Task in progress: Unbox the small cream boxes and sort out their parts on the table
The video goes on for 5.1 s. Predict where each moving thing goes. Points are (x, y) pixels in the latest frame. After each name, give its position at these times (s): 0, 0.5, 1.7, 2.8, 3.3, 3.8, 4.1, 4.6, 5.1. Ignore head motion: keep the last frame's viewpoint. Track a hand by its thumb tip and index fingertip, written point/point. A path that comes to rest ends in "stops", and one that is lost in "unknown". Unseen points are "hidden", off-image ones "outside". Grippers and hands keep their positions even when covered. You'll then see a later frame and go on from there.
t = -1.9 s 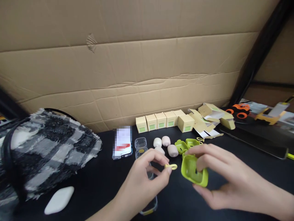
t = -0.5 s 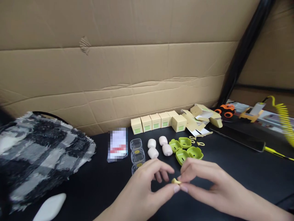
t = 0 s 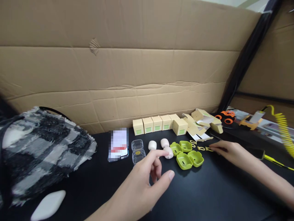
small cream box: (180, 126) (180, 128) (164, 167) (168, 161) (155, 147) (143, 134) (160, 151) (165, 158) (166, 156)
green plastic lid: hidden hidden hidden hidden (187, 148) (171, 169) hidden hidden hidden
clear plastic container: hidden hidden hidden hidden (180, 154) (170, 178) (173, 179) stops
left hand: (171, 172)/(171, 159) (156, 155)/(158, 147) (162, 180)/(165, 153) (164, 171)/(174, 168) (147, 152)/(152, 145) (144, 140)/(131, 125) (164, 151)/(146, 143) (168, 155)/(153, 148) (166, 153)/(141, 141)
right hand: (211, 146)/(211, 151) (179, 128)/(176, 122) (177, 172)/(170, 151) (177, 166)/(182, 169) (190, 142)/(191, 146) (173, 165)/(175, 168) (177, 170)/(169, 169) (184, 175)/(176, 173) (180, 202)/(170, 204)

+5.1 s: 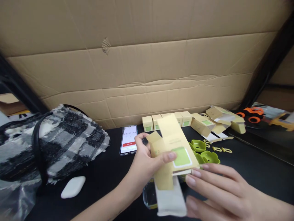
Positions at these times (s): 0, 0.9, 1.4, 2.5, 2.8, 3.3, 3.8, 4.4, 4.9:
small cream box: (175, 153) (202, 109) (202, 114) stops
green plastic lid: hidden (184, 167) (184, 167) (176, 180) (184, 157) (185, 164) (186, 172) (186, 173) (186, 181)
clear plastic container: (183, 178) (183, 178) (183, 178) (171, 187) (171, 177) (170, 181) hidden hidden (167, 176)
white egg-shaped piece: hidden hidden hidden hidden hidden hidden (175, 169) (178, 177) (183, 189)
yellow plastic loop: hidden (185, 163) (185, 163) (178, 174) (191, 150) (196, 156) (199, 169) hidden hidden
left hand: (175, 150)/(150, 137) (166, 142)/(162, 138) (171, 149)/(166, 141) (180, 193)/(178, 158) (175, 188)/(175, 155) (170, 152)/(179, 160) (184, 163)/(182, 163) (206, 194)/(190, 164) (207, 207)/(193, 170)
right hand: (190, 202)/(180, 202) (212, 115)/(203, 110) (212, 120)/(202, 113) (178, 177)/(177, 180) (191, 152)/(188, 154) (194, 158)/(192, 160) (199, 182)/(191, 165) (192, 189)/(178, 168) (199, 195)/(177, 182)

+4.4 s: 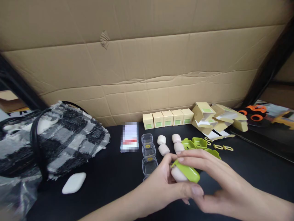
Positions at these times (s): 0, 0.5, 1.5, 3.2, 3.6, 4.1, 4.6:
green plastic lid: (187, 171) (188, 180) (214, 183) (214, 142) (214, 142) (202, 144) (182, 151)
white egg-shaped piece: (179, 174) (184, 187) hidden (167, 136) stops
left hand: (208, 192)/(191, 162) (208, 205)/(194, 167) unknown
right hand: (193, 186)/(179, 165) (200, 192)/(178, 179) (219, 206)/(206, 165) (216, 149)/(210, 131) (217, 150)/(210, 130) (202, 152)/(200, 131) (193, 151)/(189, 137)

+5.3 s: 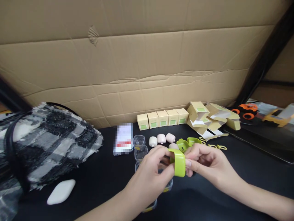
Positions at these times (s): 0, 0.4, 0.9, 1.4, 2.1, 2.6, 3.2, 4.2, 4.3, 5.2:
green plastic lid: (178, 163) (186, 173) (216, 160) (182, 130) (180, 136) stops
yellow plastic loop: hidden hidden (173, 155) (168, 148) (178, 161) (212, 138) (216, 143) stops
small cream box: (143, 122) (143, 122) (143, 122) (143, 122) (143, 122) (143, 122) (143, 122) (165, 139) (170, 142) (170, 154)
left hand: (179, 162)/(181, 162) (181, 176)/(182, 176) (167, 158)/(166, 161) (161, 151)/(162, 153) (174, 159)/(175, 160) (173, 155)/(170, 138) (150, 137)/(152, 131) (170, 154)/(169, 120) (175, 158)/(177, 123) (164, 160)/(175, 137)
right hand: (182, 160)/(186, 166) (184, 183)/(175, 172) (204, 165)/(209, 160) (179, 134)/(180, 135) (181, 160)/(176, 152) (210, 137)/(211, 141) (176, 127)/(173, 128) (168, 147)/(163, 126) (175, 151)/(169, 129) (178, 158)/(171, 141)

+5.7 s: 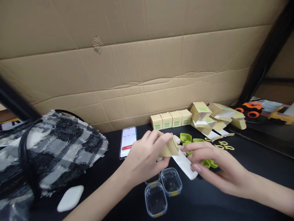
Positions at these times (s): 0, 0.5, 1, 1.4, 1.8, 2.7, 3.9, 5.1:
small cream box: (170, 147) (176, 151) (166, 137) (159, 129) (167, 135) (174, 144) (228, 92) (219, 111)
green plastic lid: hidden hidden (197, 135) (197, 180) (195, 176) stops
clear plastic container: hidden hidden (187, 138) (198, 190) (194, 186) stops
yellow plastic loop: hidden hidden (205, 129) (198, 170) (195, 172) stops
left hand: (165, 154)/(172, 139) (175, 163)/(184, 158) (157, 145)/(165, 136) (155, 129)/(144, 125) (163, 132)/(155, 131) (169, 135)/(167, 137) (170, 134)/(160, 129) (177, 156)/(180, 162)
right hand: (196, 165)/(190, 164) (186, 155)/(181, 150) (206, 131)/(202, 134) (198, 174)/(204, 182) (193, 161)/(185, 153) (198, 160)/(194, 160) (239, 99)/(233, 87) (203, 140)/(203, 140)

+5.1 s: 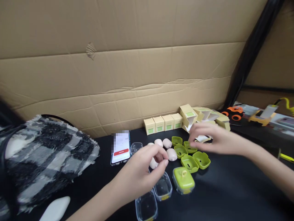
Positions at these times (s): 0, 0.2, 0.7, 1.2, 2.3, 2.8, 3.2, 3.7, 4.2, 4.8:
green plastic lid: (184, 177) (182, 180) (180, 175) (188, 159) (182, 161) (181, 177) (183, 192) (183, 204) (185, 200) (190, 200)
clear plastic container: (183, 188) (182, 192) (174, 188) (135, 179) (125, 172) stops
white egg-shaped piece: hidden hidden hidden (184, 169) (175, 166) (173, 181) (176, 204) (178, 218) (178, 213) (182, 213)
yellow plastic loop: (184, 173) (182, 176) (185, 167) (191, 146) (191, 153) (191, 162) (191, 169) (191, 179) (184, 175) hidden
left hand: (167, 159)/(169, 165) (181, 180)/(177, 163) (188, 194)/(178, 151) (135, 193)/(143, 163) (168, 147)/(186, 178) (188, 183)/(180, 164) outside/(190, 167) outside/(188, 174) outside/(195, 177) outside/(192, 181)
right hand: (192, 143)/(192, 143) (185, 179)/(183, 173) (187, 169)/(186, 172) (191, 150)/(191, 156) (189, 154)/(187, 156) (184, 200)/(180, 170) outside/(186, 189) outside/(179, 197) (189, 220)/(170, 192) outside/(181, 190)

